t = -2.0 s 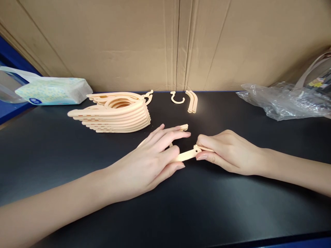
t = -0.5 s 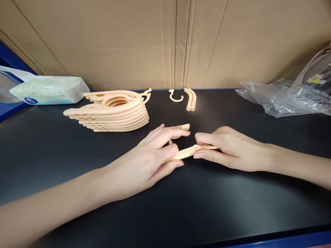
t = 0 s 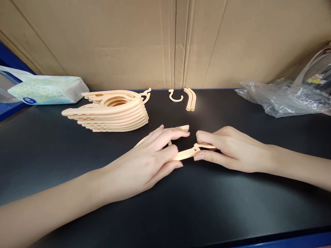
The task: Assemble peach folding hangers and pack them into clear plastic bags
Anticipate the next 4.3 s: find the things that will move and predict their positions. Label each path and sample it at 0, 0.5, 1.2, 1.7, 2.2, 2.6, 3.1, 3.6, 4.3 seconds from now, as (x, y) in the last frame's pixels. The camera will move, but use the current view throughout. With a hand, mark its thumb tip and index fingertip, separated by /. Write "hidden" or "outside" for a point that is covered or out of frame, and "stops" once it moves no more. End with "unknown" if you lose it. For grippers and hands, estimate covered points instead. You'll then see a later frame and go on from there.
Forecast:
peach folding hanger: (181, 155) (182, 156) (182, 157) (183, 159) (170, 177) (167, 178) (170, 165) (170, 166) (175, 157)
left hand: (178, 162)/(176, 164) (179, 163)/(175, 167) (180, 164)/(173, 169) (179, 164)/(177, 167) (171, 148)/(177, 148) (171, 146)/(174, 139) (173, 144)/(174, 139) (172, 143)/(174, 140) (176, 151)/(180, 148)
right hand: (193, 157)/(210, 153) (196, 157)/(209, 152) (194, 160)/(213, 152) (196, 158)/(213, 156) (203, 205)/(222, 178) (201, 173)/(196, 167) (201, 143)/(190, 151) (194, 195)/(192, 175) (200, 152)/(185, 152)

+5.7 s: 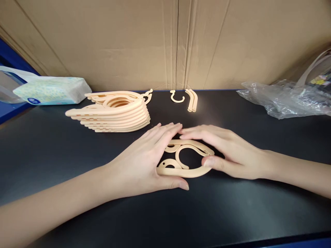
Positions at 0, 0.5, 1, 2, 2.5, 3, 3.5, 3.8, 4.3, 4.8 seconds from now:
peach folding hanger: (181, 157) (181, 159) (103, 88) (108, 100) stops
pair of small peach hanger clips: (148, 95) (148, 95) (148, 95) (148, 95) (148, 95) (148, 95) (148, 95) (148, 95) (154, 99) (163, 103)
left hand: (189, 188)/(182, 128) (184, 180)/(190, 134) (95, 96)/(96, 56) (109, 104)/(109, 80) (87, 79)/(86, 37) (172, 175)/(190, 140) (170, 169)/(183, 140) (170, 168)/(180, 141) stops
right hand: (199, 164)/(182, 142) (199, 124)/(202, 137) (195, 127)/(203, 142) (192, 135)/(199, 144) (191, 136)/(200, 145) (191, 135)/(199, 144) (182, 115)/(180, 117) (156, 94)/(140, 89) (161, 95)/(151, 101) (169, 96)/(163, 102)

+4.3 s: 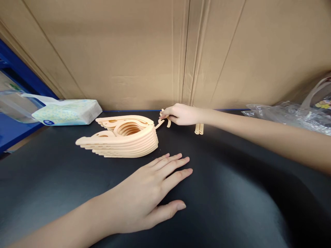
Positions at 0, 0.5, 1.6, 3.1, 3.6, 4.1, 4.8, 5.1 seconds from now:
pair of small peach hanger clips: (163, 121) (171, 124) (189, 153) (194, 166) (192, 159) (187, 150) stops
curved peach hanger arm: (198, 128) (198, 128) (198, 128) (198, 128) (198, 128) (198, 128) (231, 156) (213, 178)
curved peach hanger arm: (202, 128) (202, 128) (202, 128) (202, 128) (202, 128) (202, 128) (232, 152) (214, 173)
left hand: (182, 204)/(192, 172) (182, 203)/(191, 172) (179, 182)/(188, 170) (178, 184)/(195, 177) (185, 188)/(191, 168) (187, 191)/(184, 157) stops
right hand: (169, 117)/(159, 122) (177, 118)/(171, 123) (199, 155)/(189, 158) (202, 165)/(195, 162) (203, 162)/(197, 158) (195, 117)/(200, 114) (229, 156)/(222, 144) (217, 182)/(206, 170)

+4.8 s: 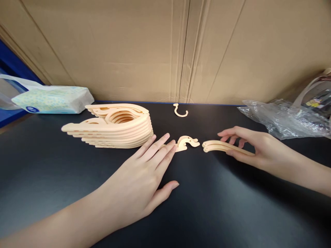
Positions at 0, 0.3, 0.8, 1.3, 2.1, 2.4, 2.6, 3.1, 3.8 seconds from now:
peach hanger hook: (179, 114) (179, 114) (179, 114) (183, 113) (220, 127) (220, 127) (217, 129) (209, 141) (206, 141)
curved peach hanger arm: (225, 149) (207, 169) (211, 172) (212, 170) (223, 160) (218, 205) (195, 228) (189, 236) (174, 198)
curved peach hanger arm: (226, 144) (208, 164) stops
left hand: (180, 179)/(179, 148) (179, 180)/(179, 147) (182, 192)/(194, 177) (190, 203)/(191, 174) (197, 178)/(198, 164) (186, 179)/(185, 181) (174, 169)/(191, 178) (201, 215)/(192, 192) (177, 193)/(189, 188)
right hand: (223, 149)/(217, 138) (211, 173)/(200, 162) (187, 110)/(184, 109) (181, 105)/(183, 112) (208, 141)/(213, 142) (206, 138)/(213, 141) (205, 139)/(207, 147) (200, 149)/(203, 157) (196, 152)/(201, 159)

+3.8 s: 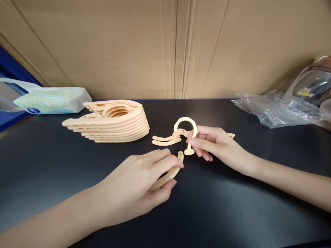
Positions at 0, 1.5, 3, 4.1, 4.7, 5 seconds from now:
peach hanger hook: (192, 128) (198, 133) (197, 139) (203, 140) stops
curved peach hanger arm: (164, 180) (167, 162) (173, 159) (178, 158) stops
left hand: (170, 178)/(181, 173) (165, 166)/(178, 160) (171, 163)/(185, 153) (166, 163)/(185, 153) (167, 163)/(188, 153) (166, 160)/(184, 150)
right hand: (185, 140)/(192, 147) (194, 134)/(193, 136) (194, 140)/(197, 138) (193, 142)/(198, 139) (192, 141)/(199, 140) (190, 141)/(202, 137)

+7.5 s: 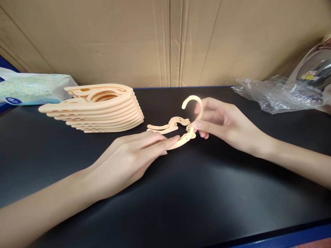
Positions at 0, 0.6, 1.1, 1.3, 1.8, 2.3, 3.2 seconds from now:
peach hanger hook: (199, 112) (200, 111) (197, 113) (198, 114) (191, 124) (177, 117) (175, 121)
curved peach hanger arm: (175, 145) (177, 145) (175, 145) (175, 145) (178, 150) (147, 170) (142, 175)
curved peach hanger arm: hidden hidden hidden hidden (190, 128) (205, 123) (196, 146)
left hand: (160, 150)/(179, 140) (162, 150)/(179, 140) (161, 151)/(178, 139) (163, 152)/(179, 140) (188, 151)/(179, 163) (183, 143)/(187, 142) (180, 135)/(188, 141)
right hand: (188, 124)/(198, 117) (190, 123)/(197, 116) (184, 125)/(196, 119) (185, 123)/(198, 119) (182, 141)/(187, 132) (198, 126)/(195, 126) (190, 150)/(191, 151)

